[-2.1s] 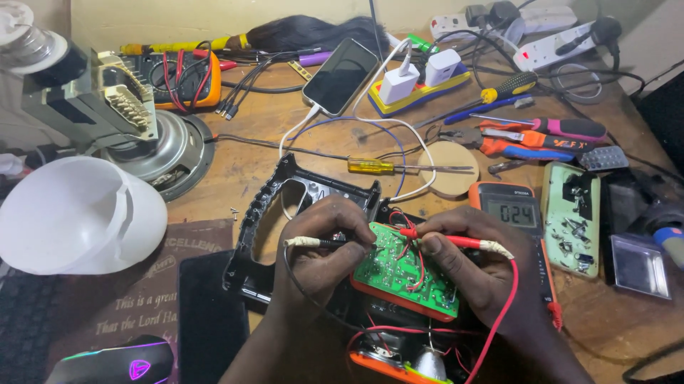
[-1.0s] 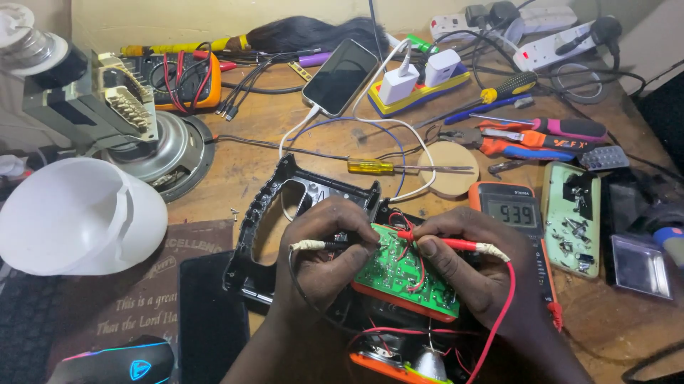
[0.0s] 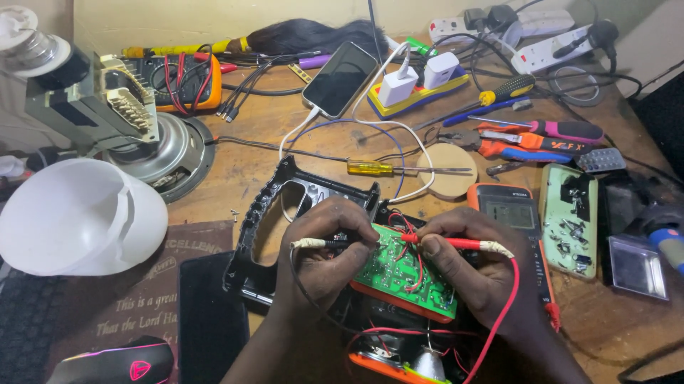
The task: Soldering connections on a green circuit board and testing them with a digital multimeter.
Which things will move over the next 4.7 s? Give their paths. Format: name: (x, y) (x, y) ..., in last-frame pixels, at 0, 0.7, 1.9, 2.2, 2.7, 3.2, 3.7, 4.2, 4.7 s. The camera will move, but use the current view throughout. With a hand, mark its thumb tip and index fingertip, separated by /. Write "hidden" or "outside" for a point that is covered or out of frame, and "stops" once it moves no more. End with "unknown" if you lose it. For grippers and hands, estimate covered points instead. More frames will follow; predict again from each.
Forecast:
red multimeter probe: (460, 243) (459, 242) (469, 258) stops
black multimeter probe: (330, 244) (330, 244) (333, 247) (334, 247) (334, 245) (345, 247) stops
left hand: (370, 245)/(374, 243) (370, 245)/(371, 243) (368, 247)/(375, 244) (369, 247)/(376, 245) (371, 248)/(374, 241) (381, 239)/(381, 239) (382, 241)/(386, 240) stops
right hand: (426, 238)/(419, 243) (428, 239)/(422, 243) (441, 245)/(435, 258) (444, 246)/(435, 260) (442, 246)/(433, 260) (442, 247)/(431, 256) (441, 249)/(432, 257) (442, 246)/(433, 257) (446, 245)/(433, 255)

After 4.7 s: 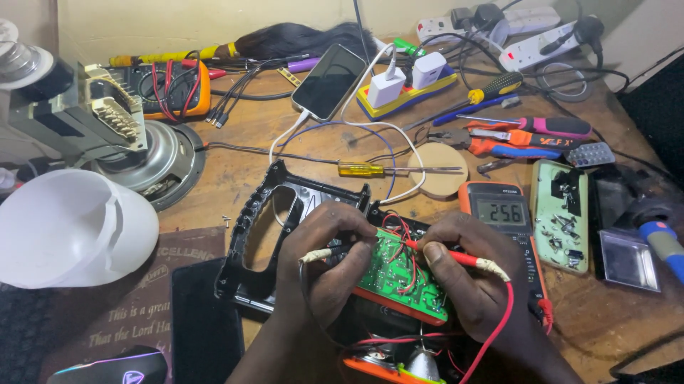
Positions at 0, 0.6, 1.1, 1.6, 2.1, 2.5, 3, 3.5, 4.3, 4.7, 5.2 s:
red multimeter probe: (460, 257) (461, 256) (476, 249) (481, 270) (471, 280) (471, 279) (476, 237) (468, 244) (471, 255) (462, 261) (464, 260)
black multimeter probe: (336, 250) (336, 251) (333, 247) (309, 259) (297, 261) (286, 256) (323, 244) stops
left hand: (367, 242)/(374, 243) (369, 243)/(373, 244) (368, 241)/(368, 241) (345, 260)/(354, 253) (332, 264)/(341, 267) (305, 240)/(326, 242) (340, 231)/(359, 229) (360, 238)/(365, 225) (359, 241)/(363, 238) (354, 247)/(364, 243) (354, 246)/(364, 244)
right hand: (432, 245)/(421, 255) (431, 245)/(422, 254) (444, 243)/(436, 252) (450, 262)/(440, 276) (438, 274)/(429, 283) (437, 269)/(430, 285) (454, 228)/(428, 218) (439, 243)/(422, 229) (434, 263)/(422, 275) (427, 272)/(414, 279) (429, 271)/(419, 280)

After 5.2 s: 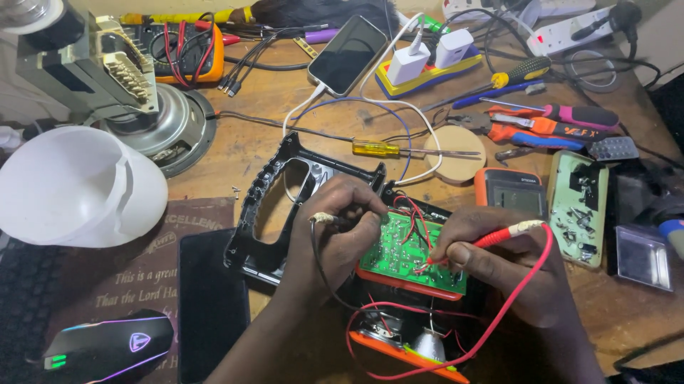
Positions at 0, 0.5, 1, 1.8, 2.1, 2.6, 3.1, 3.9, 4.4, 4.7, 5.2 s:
green circuit board with orange panel: (413, 255) (412, 253) (414, 253) (414, 253) (401, 239) (397, 214) (402, 207) (401, 214) (401, 219) (405, 213) (436, 213)
red multimeter probe: (487, 241) (484, 242) (506, 229) (492, 208) (503, 197) (485, 206) (479, 214) (470, 231) (468, 219) (481, 216) (508, 198)
black multimeter probe: (342, 221) (343, 219) (340, 218) (331, 218) (314, 208) (306, 210) (318, 211) (317, 211) (324, 207) (328, 207) (326, 212)
left hand: (372, 221)/(383, 220) (375, 219)/(383, 219) (374, 219)/(383, 218) (371, 212)/(377, 207) (357, 199)/(364, 200) (331, 174)/(361, 192) (353, 182)/(369, 195) (358, 187)/(378, 179) (371, 200)/(368, 181) (374, 205)/(361, 186) (375, 213)/(374, 179)
right hand: (450, 250)/(437, 259) (449, 253)/(434, 259) (468, 237)/(452, 245) (460, 197)/(444, 198) (478, 224)/(463, 184) (459, 243)/(459, 203) (450, 251)/(452, 209) (439, 273)/(444, 231) (457, 245)/(434, 218) (458, 227)/(444, 215) (504, 195)/(478, 194)

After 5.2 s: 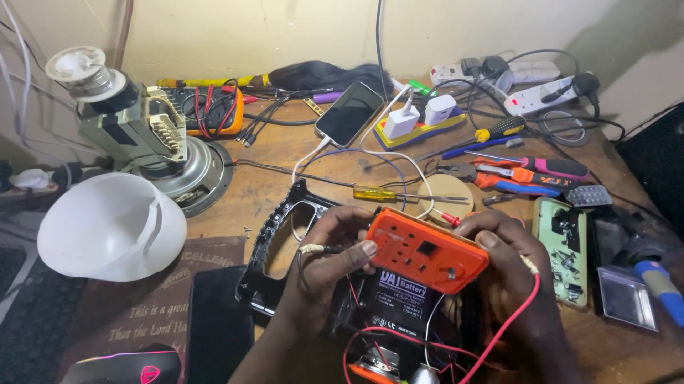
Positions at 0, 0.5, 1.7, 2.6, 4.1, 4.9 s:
green circuit board with orange panel: (425, 251) (415, 254) (419, 256) (407, 275) stops
red multimeter probe: (486, 239) (489, 228) (478, 235) (462, 242) stops
black multimeter probe: (330, 250) (331, 251) (334, 249) (314, 103) stops
smartphone with white charging cable: (351, 114) (351, 114) (351, 114) (363, 98) (347, 119) (347, 119)
left hand: (372, 250)/(371, 221) (369, 252)/(371, 222) (369, 239)/(383, 234) (361, 119)/(341, 105) (344, 149)/(324, 134) (346, 149)/(323, 129)
right hand: (482, 236)/(461, 235) (465, 229)/(454, 220) (444, 257)/(441, 223) (442, 236)/(424, 243) (435, 234)/(419, 245) (435, 234)/(421, 245)

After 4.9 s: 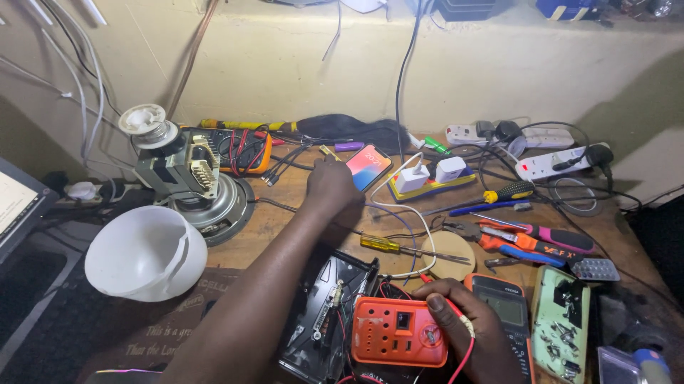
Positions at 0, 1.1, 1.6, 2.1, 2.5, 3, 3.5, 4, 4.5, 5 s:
green circuit board with orange panel: (399, 332) (400, 332) (400, 332) (406, 333) (399, 305) (389, 279) (390, 280) (388, 275) (366, 285) (368, 291)
red multimeter probe: (450, 304) (450, 304) (451, 305) (458, 310) (454, 310) (443, 281) (445, 282) (433, 305) (440, 319) (412, 343)
left hand: (359, 197)/(340, 176) (368, 200)/(338, 167) (363, 194)/(341, 162) (396, 328)/(392, 313) (393, 295)/(392, 274) (385, 267)/(383, 257) (381, 270)/(379, 261) (365, 257)/(370, 232) (347, 250)/(371, 230) (350, 252)/(376, 234)
right hand: (429, 296)/(415, 303) (430, 295)/(417, 303) (430, 298)/(417, 303) (432, 298)/(425, 304) (416, 319)/(412, 286) (405, 290)/(406, 264) (415, 286)/(413, 268) (382, 320)/(406, 293) (419, 313)/(398, 295) (374, 346)/(378, 335)

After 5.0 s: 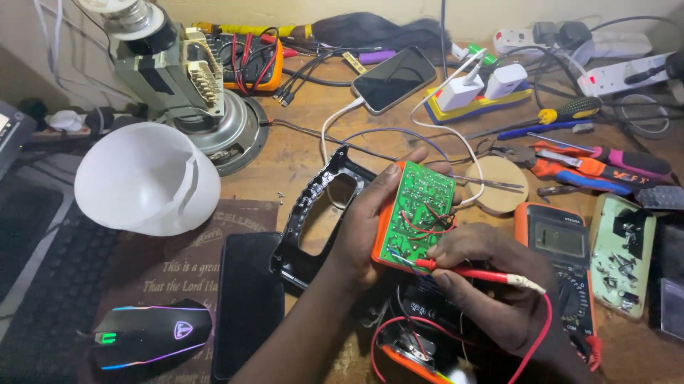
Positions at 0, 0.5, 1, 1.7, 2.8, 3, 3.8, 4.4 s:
red multimeter probe: (481, 274) (483, 279) (479, 281) (506, 247) (501, 240) (487, 264) (480, 294) (480, 294)
left hand: (398, 172)/(425, 152) (398, 172)/(427, 154) (398, 172)/(428, 155) (399, 172)/(427, 155) (405, 171)/(430, 163) (432, 203)/(431, 168) (430, 203)/(423, 174) (428, 204)/(423, 179)
right hand: (436, 278)/(441, 266) (444, 273)/(441, 267) (442, 273)/(442, 263) (475, 241)/(470, 243) (478, 232)/(478, 221) (485, 277)/(481, 241) outside/(678, 353) outside

